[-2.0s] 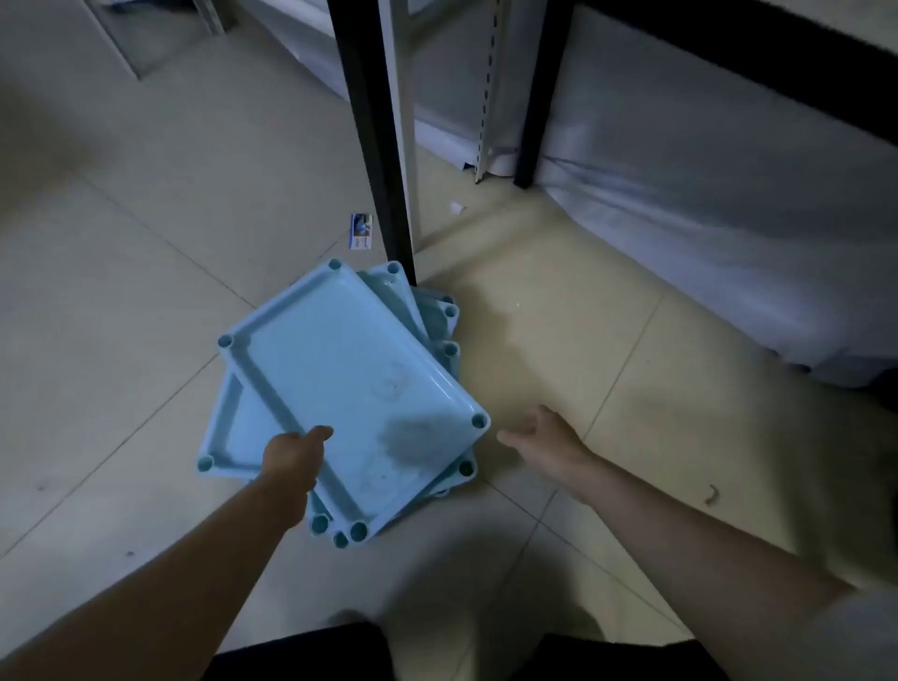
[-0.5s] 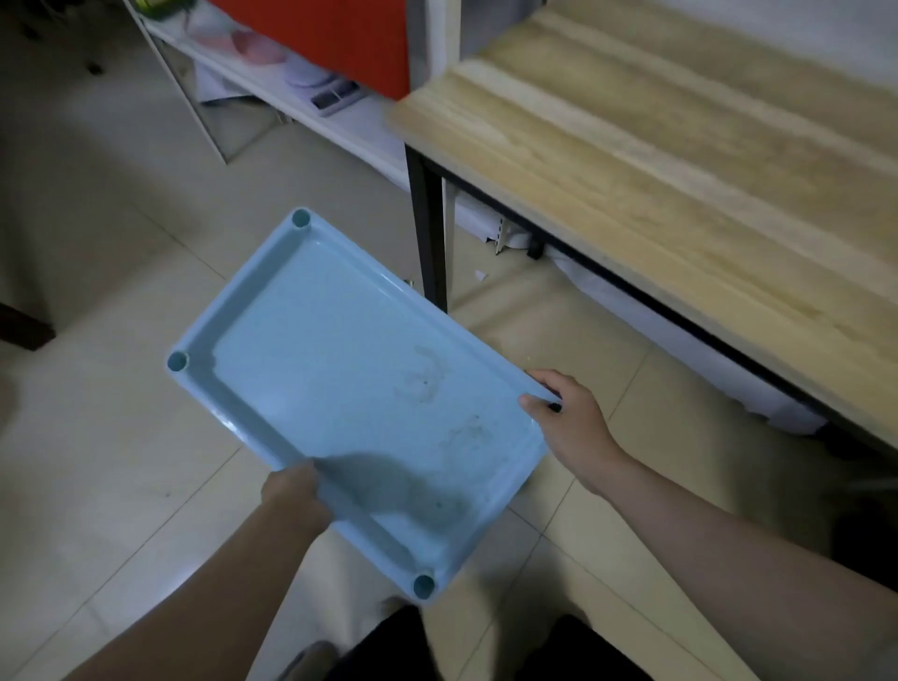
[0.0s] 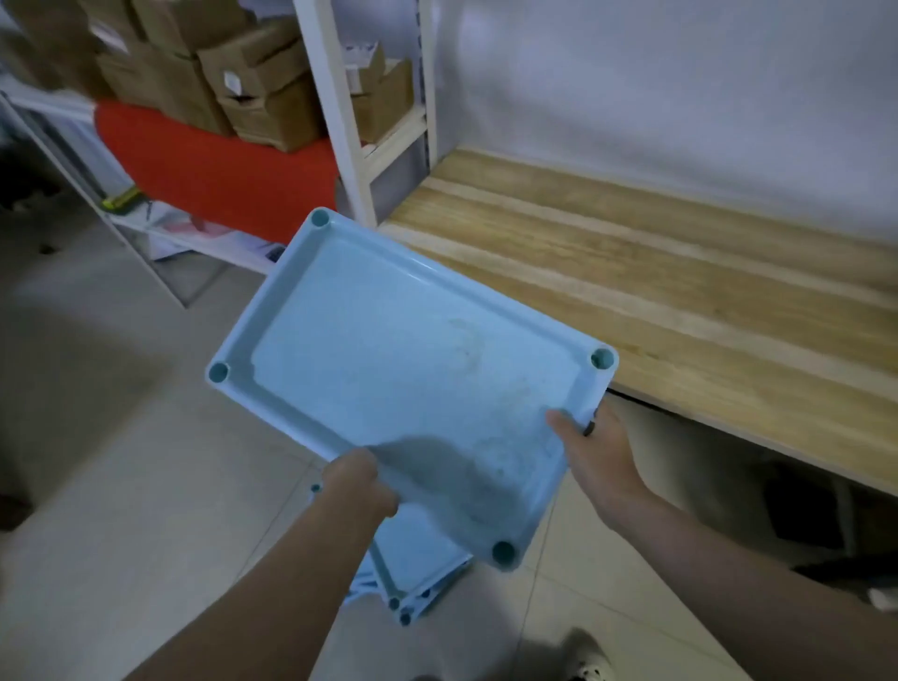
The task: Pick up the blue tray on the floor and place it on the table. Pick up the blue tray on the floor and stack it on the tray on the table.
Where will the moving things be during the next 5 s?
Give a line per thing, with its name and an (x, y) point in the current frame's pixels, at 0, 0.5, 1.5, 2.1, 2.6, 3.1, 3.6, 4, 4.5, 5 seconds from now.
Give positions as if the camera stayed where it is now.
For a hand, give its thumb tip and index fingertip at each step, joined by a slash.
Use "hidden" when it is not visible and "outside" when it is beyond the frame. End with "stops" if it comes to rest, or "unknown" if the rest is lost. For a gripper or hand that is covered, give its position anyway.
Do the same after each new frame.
stained light blue plastic tray: (414, 376) (571, 346) (633, 308) (642, 314) (646, 312) (656, 306) (692, 293) stops
left hand: (376, 470)/(377, 466) (520, 367)/(509, 371) (622, 317)/(607, 318) (582, 292)/(543, 294) (565, 298)/(539, 276) (561, 296)/(528, 277) (439, 315)/(441, 314) (375, 389)/(378, 391) (375, 473)/(376, 475) (380, 474)/(382, 476)
right hand: (550, 410)/(554, 405) (768, 392)/(758, 393) (704, 345)/(709, 314) (710, 351)/(707, 318) (709, 344)/(696, 315) (683, 338)/(686, 310) (563, 358)/(573, 336) (484, 445)/(495, 426) (481, 513)/(492, 496) (476, 509)/(485, 498)

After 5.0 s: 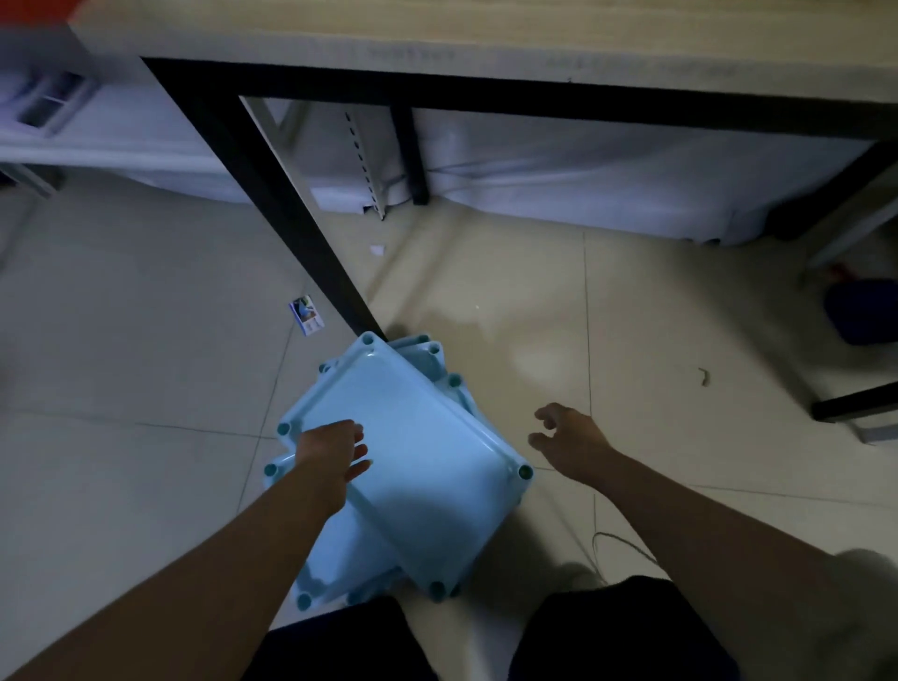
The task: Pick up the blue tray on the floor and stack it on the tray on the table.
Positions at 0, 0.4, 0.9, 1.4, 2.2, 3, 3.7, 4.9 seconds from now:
light blue plastic tray: (407, 456) (405, 464) (406, 466) (340, 441) (330, 67) outside outside outside
left hand: (359, 431)/(362, 432) (354, 441)/(357, 443) (347, 420)/(344, 424) (280, 389)/(249, 407) unknown
right hand: (531, 436)/(536, 414) (502, 464)/(521, 446) (489, 452)/(488, 448) (444, 355)/(446, 353) unknown

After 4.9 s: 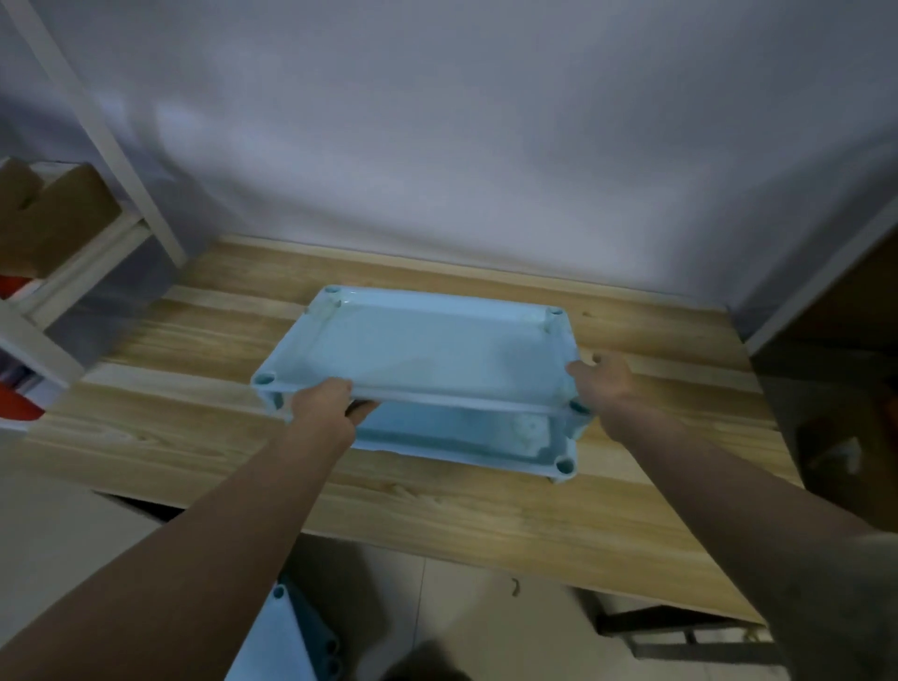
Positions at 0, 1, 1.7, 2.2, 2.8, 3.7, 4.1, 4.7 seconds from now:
stained light blue plastic tray: (438, 421) (438, 421) (438, 421) (438, 421) (306, 433) (301, 431) hidden hidden
light blue plastic tray: (428, 351) (445, 369) (439, 365) (436, 367) (436, 374) (428, 375) (432, 370) (441, 377)
left hand: (362, 387)/(348, 380) (376, 411)/(365, 412) (374, 408)/(362, 410) (365, 430)/(360, 422) (286, 449)/(289, 429) (291, 404)/(293, 415) (308, 345)/(316, 354) (334, 343)/(329, 373)
right hand: (573, 364)/(587, 364) (579, 451)/(577, 417) (583, 438)/(579, 407) (428, 433)/(429, 400) (351, 426)/(335, 407) (340, 424)/(337, 408) (371, 349)/(371, 335) (352, 302)/(359, 291)

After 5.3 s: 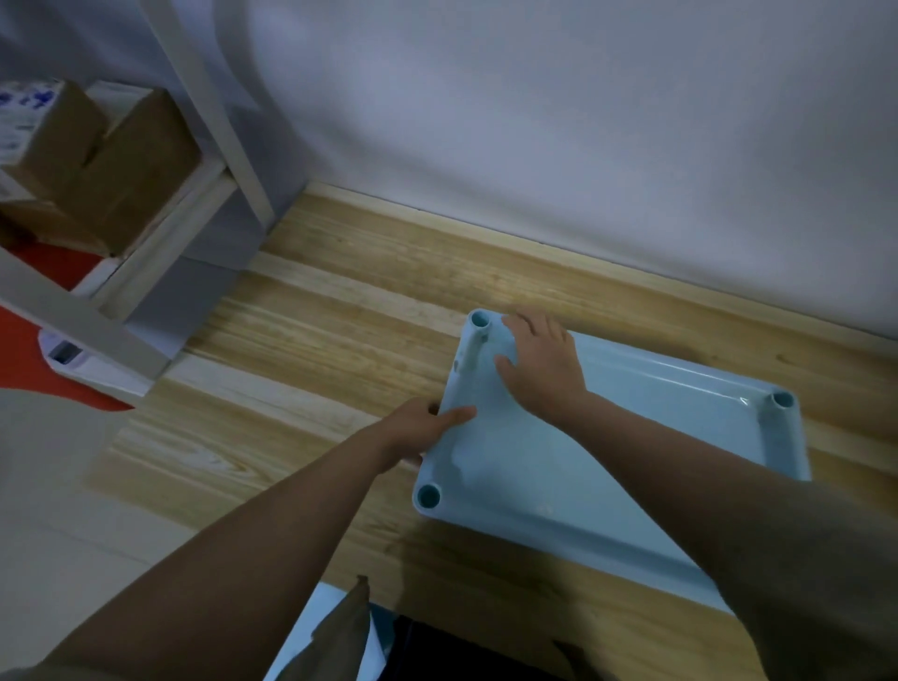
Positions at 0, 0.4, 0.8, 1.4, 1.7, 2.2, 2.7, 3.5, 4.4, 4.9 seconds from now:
stained light blue plastic tray: hidden hidden hidden hidden hidden (556, 560) (523, 531) (484, 496) (540, 482) (540, 482)
light blue plastic tray: (617, 452) (613, 448) (591, 447) (581, 441) (583, 441) (588, 443) (613, 456) (611, 455) (609, 477) (609, 477)
left hand: (476, 406)/(462, 415) (476, 408)/(439, 378) (655, 464)/(646, 394) (688, 499)/(679, 417) (685, 494)/(668, 417) (688, 523)/(666, 469) (526, 488)/(487, 452) (433, 493)/(422, 475) (443, 508)/(431, 516) (623, 599)/(579, 564)
right hand: (503, 353)/(506, 314) (529, 402)/(541, 365) (711, 416)/(739, 389) (787, 450)/(759, 458) (786, 473)/(762, 502) (782, 529)/(758, 541) (743, 518)/(779, 492) (543, 552)/(520, 505) (561, 600)/(554, 532) outside

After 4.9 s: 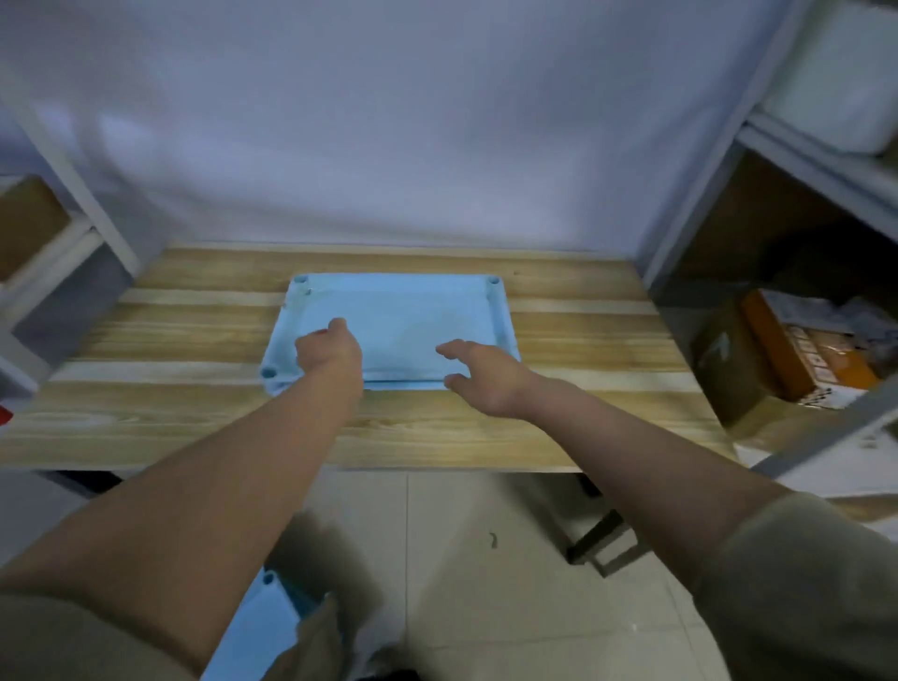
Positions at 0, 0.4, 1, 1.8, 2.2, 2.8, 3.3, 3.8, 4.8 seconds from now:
light blue plastic tray: (255, 632) (255, 632) (255, 632) (255, 632) outside outside outside outside (278, 380)
left hand: (334, 317)/(329, 332) (405, 257)/(412, 264) (146, 618)/(157, 616) outside outside outside outside outside (243, 429)/(259, 440)
right hand: (449, 376)/(440, 346) (478, 335)/(461, 324) (264, 526)/(258, 525) (295, 647)/(295, 652) (293, 657)/(303, 645) (295, 659)/(294, 662) (300, 639)/(287, 634) (269, 625)/(248, 615) (446, 380)/(438, 373)

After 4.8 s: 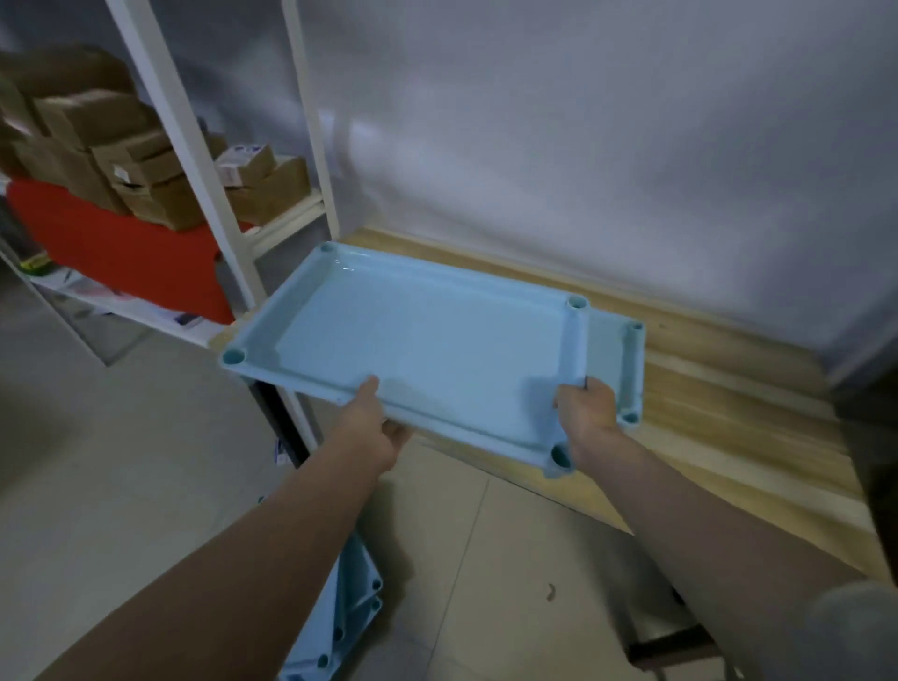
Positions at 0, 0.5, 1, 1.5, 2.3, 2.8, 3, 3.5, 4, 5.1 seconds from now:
light blue plastic tray: (421, 348) (525, 315) (515, 281) (535, 293) (533, 309) (530, 308) (530, 307) (527, 307) (521, 309) (506, 307)
left hand: (384, 377)/(393, 390) (492, 351)/(494, 353) (468, 318)/(472, 321) (492, 324)/(496, 330) (487, 340)/(492, 348) (485, 341)/(489, 347) (487, 342)/(492, 347) (485, 339)/(482, 352) (461, 326)/(456, 351) (410, 329)/(409, 338)
right hand: (564, 398)/(557, 389) (664, 373)/(655, 367) (651, 331)/(668, 322) (669, 367)/(655, 354) (655, 391)/(649, 361) (651, 387)/(654, 361) (653, 384)/(651, 359) (655, 391)/(642, 378) (583, 350)/(590, 333) (450, 350)/(442, 344)

